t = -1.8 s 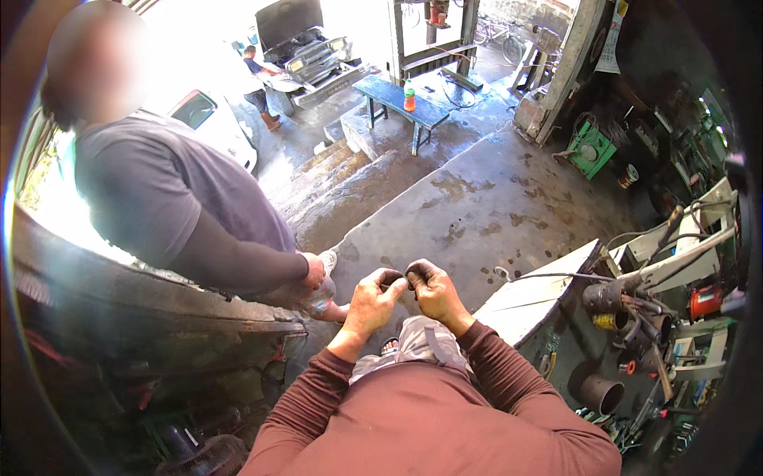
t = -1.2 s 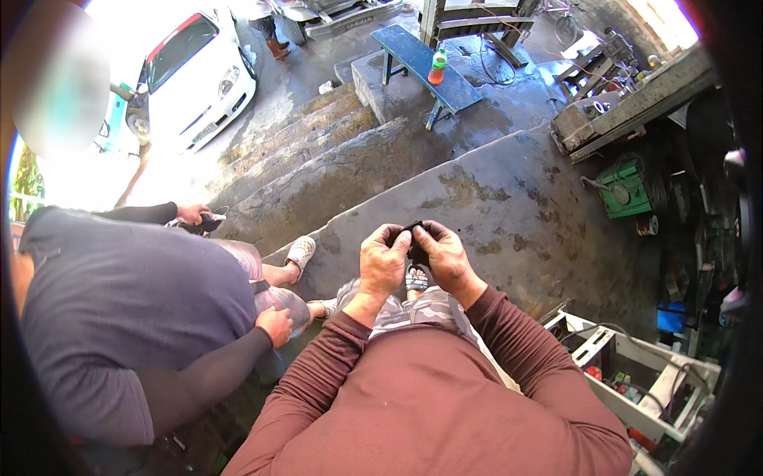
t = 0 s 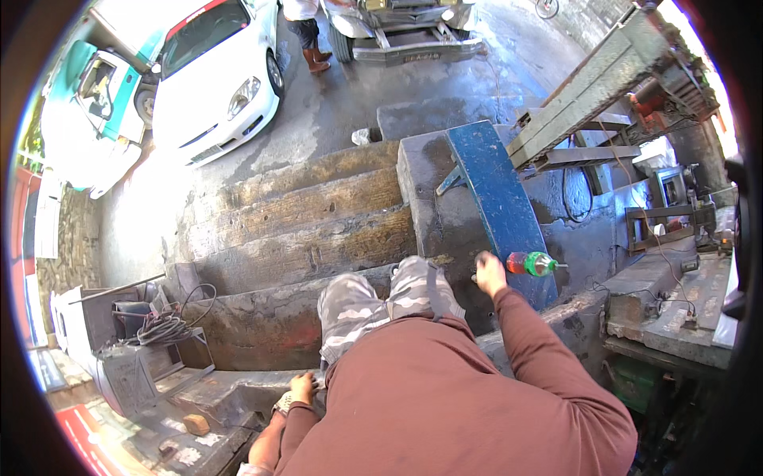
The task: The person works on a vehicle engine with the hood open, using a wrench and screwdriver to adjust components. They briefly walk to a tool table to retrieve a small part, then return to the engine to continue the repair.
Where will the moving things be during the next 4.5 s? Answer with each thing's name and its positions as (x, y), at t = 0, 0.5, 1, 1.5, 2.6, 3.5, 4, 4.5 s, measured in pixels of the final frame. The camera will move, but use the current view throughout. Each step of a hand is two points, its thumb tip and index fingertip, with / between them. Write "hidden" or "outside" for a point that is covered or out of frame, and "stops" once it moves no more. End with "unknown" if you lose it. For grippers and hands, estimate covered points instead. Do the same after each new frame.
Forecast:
small dark bolt: hidden (445, 175) (424, 181) (432, 134) (507, 100) (489, 28) (479, 0) outside
small metal nut: hidden hidden hidden (312, 119) (427, 44) outside outside outside
left hand: (309, 370)/(310, 372) (286, 258)/(286, 261) (290, 188)/(290, 192) (316, 117)/(314, 121) (433, 46)/(430, 47) outside outside outside
right hand: (478, 263)/(476, 261) (444, 179)/(445, 178) (419, 182)/(422, 184) (429, 132)/(429, 135) (506, 99)/(507, 101) (528, 75)/(530, 77) outside/(477, 1) outside

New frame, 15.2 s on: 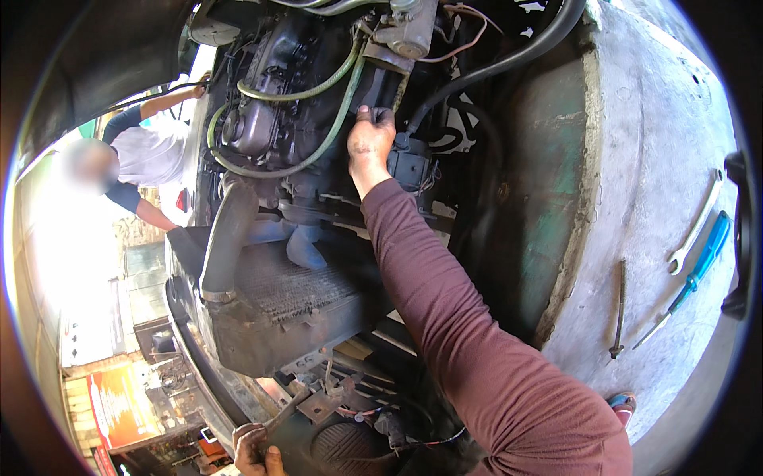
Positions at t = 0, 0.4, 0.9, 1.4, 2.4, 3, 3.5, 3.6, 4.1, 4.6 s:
left hand: (272, 443)/(260, 430) (273, 446)/(261, 432) (273, 445)/(262, 430) (275, 445)/(261, 430) (275, 445)/(263, 431) (274, 442)/(263, 428) (275, 444)/(264, 431) (276, 444)/(265, 431) (256, 444)/(256, 430) (272, 443)/(261, 429)

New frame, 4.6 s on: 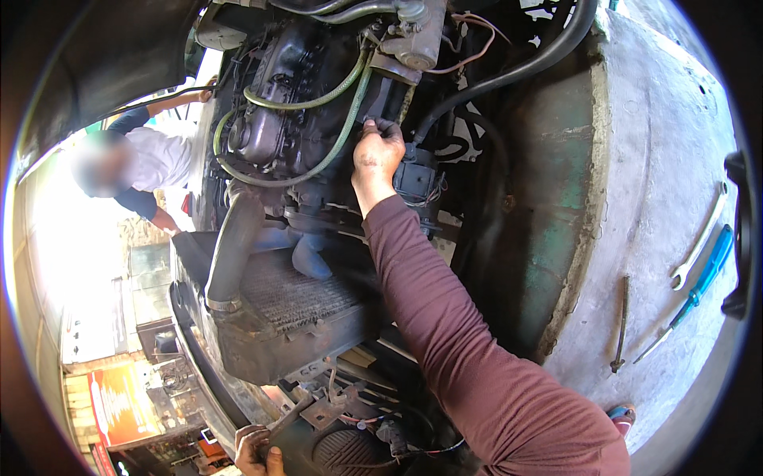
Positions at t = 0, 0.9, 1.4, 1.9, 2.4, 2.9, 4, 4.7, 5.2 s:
small dark bolt: (378, 124) (382, 125) (381, 126) (389, 125) (395, 120) (394, 121) (387, 126) stops
right hand: (369, 118)/(370, 120) (374, 120)/(373, 121) (370, 120)/(368, 126) (375, 118)/(374, 126) (383, 108)/(382, 117) (380, 113)/(378, 120) (375, 119)/(375, 127) stops

